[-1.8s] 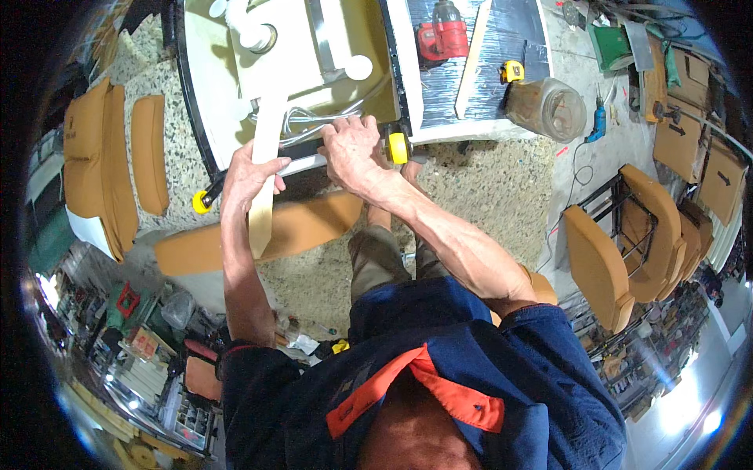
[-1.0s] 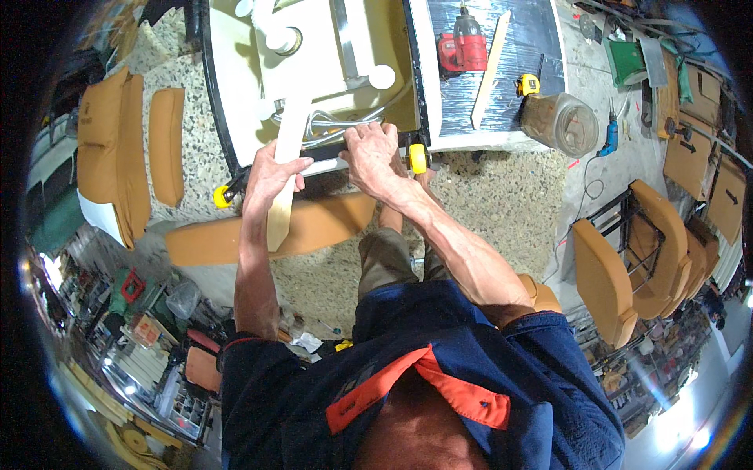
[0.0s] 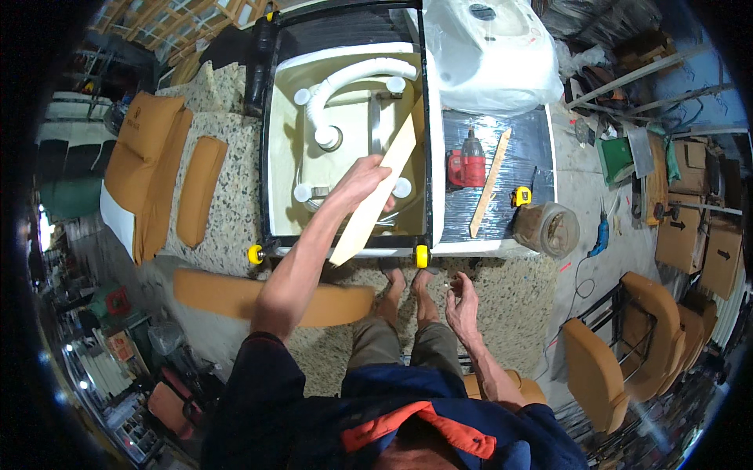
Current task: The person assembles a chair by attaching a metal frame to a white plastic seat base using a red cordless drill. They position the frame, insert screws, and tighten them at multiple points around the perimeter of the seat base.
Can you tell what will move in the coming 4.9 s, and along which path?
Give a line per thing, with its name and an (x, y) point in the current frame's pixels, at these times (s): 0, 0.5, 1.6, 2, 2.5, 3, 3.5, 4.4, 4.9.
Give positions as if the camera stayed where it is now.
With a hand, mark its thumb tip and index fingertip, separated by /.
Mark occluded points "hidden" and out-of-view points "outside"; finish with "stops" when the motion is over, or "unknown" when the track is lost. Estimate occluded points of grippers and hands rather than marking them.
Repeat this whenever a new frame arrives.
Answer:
wooden strip: (380, 190) (408, 170) (431, 166) (435, 168) (435, 159) (435, 164) (435, 151) (439, 150) (446, 143)
left hand: (390, 170)/(392, 173) (409, 135)/(410, 136) (426, 129)/(419, 129) (427, 131)/(419, 130) (428, 133)/(430, 132) (428, 121)/(428, 130) (440, 124)/(428, 137) (430, 117)/(438, 135) (460, 138)/(435, 133)
right hand: (452, 292)/(460, 273) (455, 289)/(460, 271) (460, 288)/(465, 274) (456, 288)/(462, 273) (452, 286)/(457, 271) (452, 285)/(457, 270) (454, 283)/(459, 268) (456, 288)/(459, 284) (450, 288)/(453, 287)

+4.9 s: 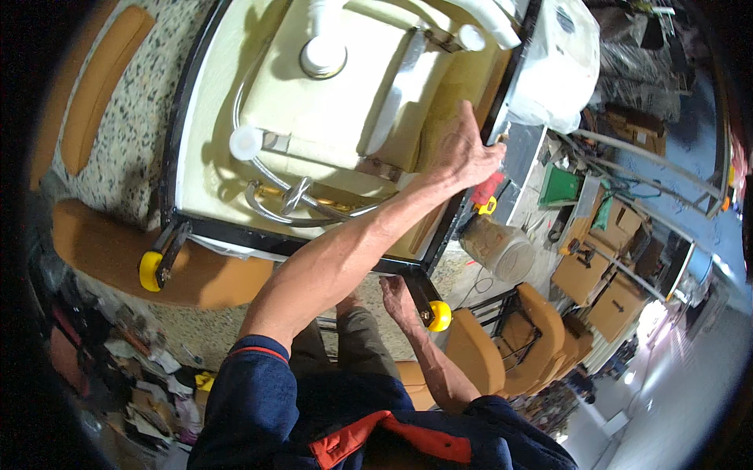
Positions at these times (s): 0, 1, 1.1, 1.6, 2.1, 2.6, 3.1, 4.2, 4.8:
wooden strip: (479, 141) (471, 119) (473, 119) (482, 122) (459, 138) (432, 157) hidden (440, 154) (440, 161)
left hand: (500, 146)/(470, 120) (499, 148)/(467, 113) (491, 160)/(476, 129) (503, 153)/(464, 110) (505, 159)/(479, 114) (477, 138)/(460, 118) (479, 133)/(461, 110) (481, 138)/(467, 117) (492, 141)/(470, 110)
right hand: (383, 280)/(384, 277) (533, 121)/(532, 114) (447, 53)/(435, 48) (220, 24)/(240, 26) (388, 7)/outside (496, 268)/(496, 265) (496, 246)/(497, 243) (493, 242)/(490, 244) (499, 238)/(498, 241)

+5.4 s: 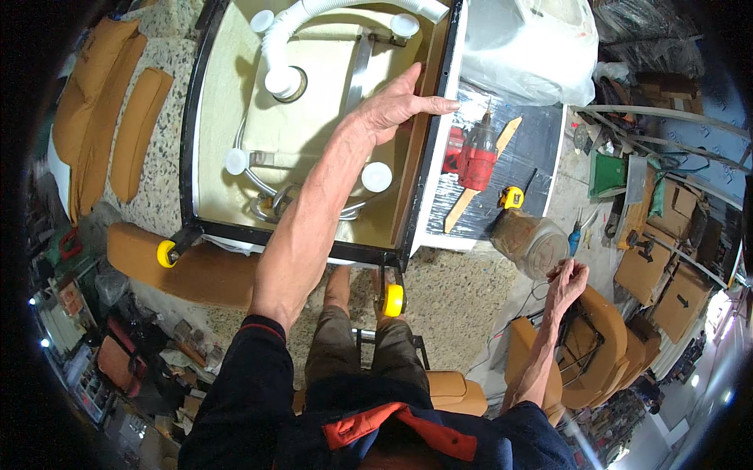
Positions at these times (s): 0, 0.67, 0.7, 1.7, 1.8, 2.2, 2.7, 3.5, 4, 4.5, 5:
wooden strip: (424, 123) (419, 135) (419, 135) (414, 141) (416, 142) (421, 141) (429, 142) (442, 135) (439, 139) (434, 144) (442, 143)
red cordless drill: (475, 160) (475, 160) (475, 160) (475, 160) (475, 160) (476, 159) (539, 186) (562, 164) (573, 112) (517, 38) (533, 45)
brass screw: hidden (507, 97) (506, 95) (488, 92) (491, 91) (495, 86) (492, 80) (469, 83) (453, 76) (434, 71) (440, 70)
left hand: (454, 107)/(422, 70) (456, 110)/(430, 71) (455, 108)/(428, 70) (454, 96)/(423, 58) (454, 96)/(429, 61) (456, 95)/(438, 58) (460, 100)/(430, 63) (465, 97)/(434, 62) (464, 99)/(438, 61) (457, 98)/(436, 65) (462, 97)/(448, 67)
right hand: (571, 259)/(567, 263) (508, 103)/(506, 112) (505, 100)/(504, 109) (491, 96)/(490, 102) (497, 116)/(496, 112) (448, 154)/(460, 145) (509, 185)/(518, 170) (537, 183)/(538, 175) (552, 156)/(555, 146) (542, 101)/(541, 85) (543, 105)/(561, 112)

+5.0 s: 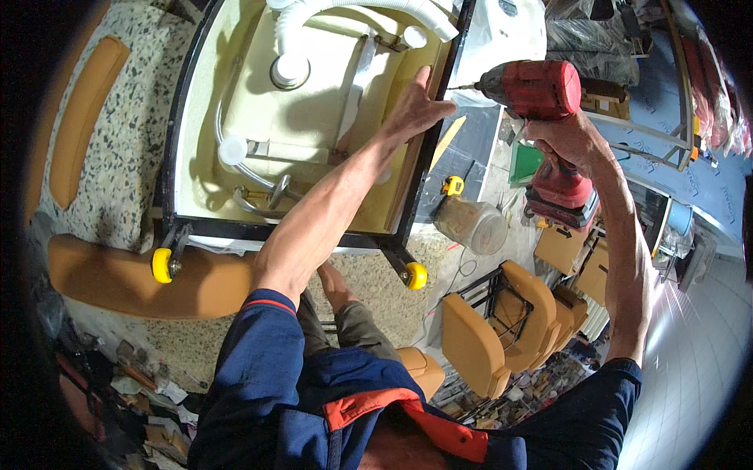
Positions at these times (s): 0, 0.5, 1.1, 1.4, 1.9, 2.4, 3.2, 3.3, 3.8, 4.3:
red cordless drill: (539, 94) (538, 93) (526, 92) (524, 90) (521, 89) (523, 93) (561, 184) (552, 240) (463, 334) (462, 349)
left hand: (446, 105)/(432, 75) (449, 108)/(437, 84) (450, 104)/(431, 76) (448, 105)/(432, 82) (447, 102)/(433, 78) (452, 109)/(437, 75) (429, 135)/(408, 133) (424, 131)/(405, 128) (578, 200)/(586, 181) (461, 219)/(457, 216)
right hand: (528, 130)/(540, 137) (529, 133)/(537, 135) (519, 131)/(521, 120) (520, 131)/(521, 120) (517, 127)/(520, 119) (520, 131)/(521, 122) (528, 196)/(525, 183) (514, 235)/(511, 221) (443, 328)/(443, 320) (441, 346)/(438, 338)

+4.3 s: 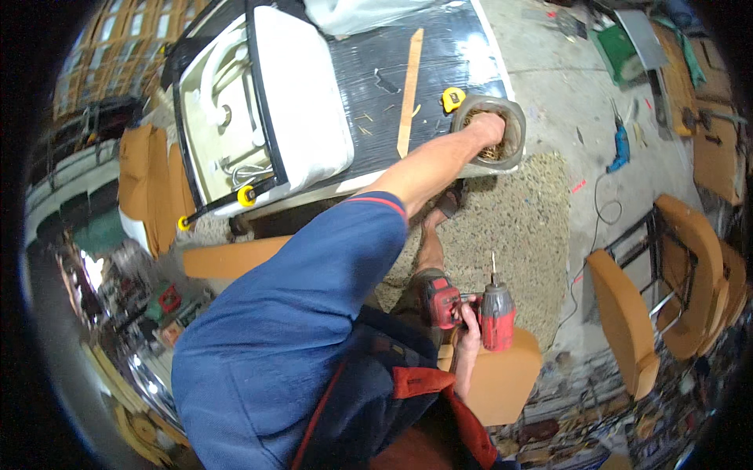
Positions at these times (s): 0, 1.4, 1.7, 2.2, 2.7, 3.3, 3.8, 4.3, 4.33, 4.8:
red cordless drill: (492, 315) (412, 292) (397, 290) (378, 283) (380, 250) (356, 202) (343, 197) (328, 189) (328, 188) (290, 161)
brass screw: hidden (350, 232) (325, 219) (320, 204) (335, 179) (307, 151) (303, 156) (294, 155) (294, 154) (276, 153)
left hand: (491, 134)/(491, 133) (342, 218)/(348, 213) (326, 223)/(331, 215) (323, 213)/(331, 216) (286, 218)/(295, 210) (304, 162)/(304, 164) (307, 166)/(298, 175) (300, 155)/(286, 141) (296, 154)/(282, 138) (287, 152)/(288, 150)
right hand: (465, 307)/(469, 297) (383, 293)/(391, 280) (366, 293)/(380, 276) (350, 284)/(362, 266) (348, 262)/(356, 248) (336, 224)/(343, 214) (328, 220)/(335, 215) (319, 217)/(324, 210) (319, 217)/(324, 210) (287, 195)/(293, 162)

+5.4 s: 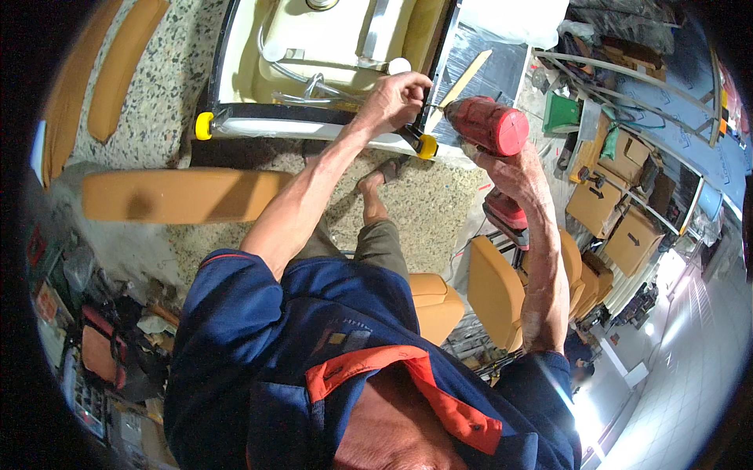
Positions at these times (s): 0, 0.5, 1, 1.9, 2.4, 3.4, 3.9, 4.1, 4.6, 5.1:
left hand: (423, 98)/(430, 95) (432, 131)/(400, 123) (440, 133)/(402, 119) (430, 130)/(396, 109) (428, 131)/(396, 115) (434, 136)/(397, 110) (428, 130)/(396, 109) (420, 121)/(395, 107) (429, 133)/(396, 115) (446, 110)/(437, 103)
right hand: (482, 156)/(485, 129) (487, 155)/(487, 130) (488, 153)/(489, 128) (487, 154)/(488, 129) (488, 155)/(487, 128) (489, 154)/(487, 126) (488, 155)/(487, 130) (488, 155)/(488, 133) (490, 153)/(489, 132) (492, 153)/(493, 145)

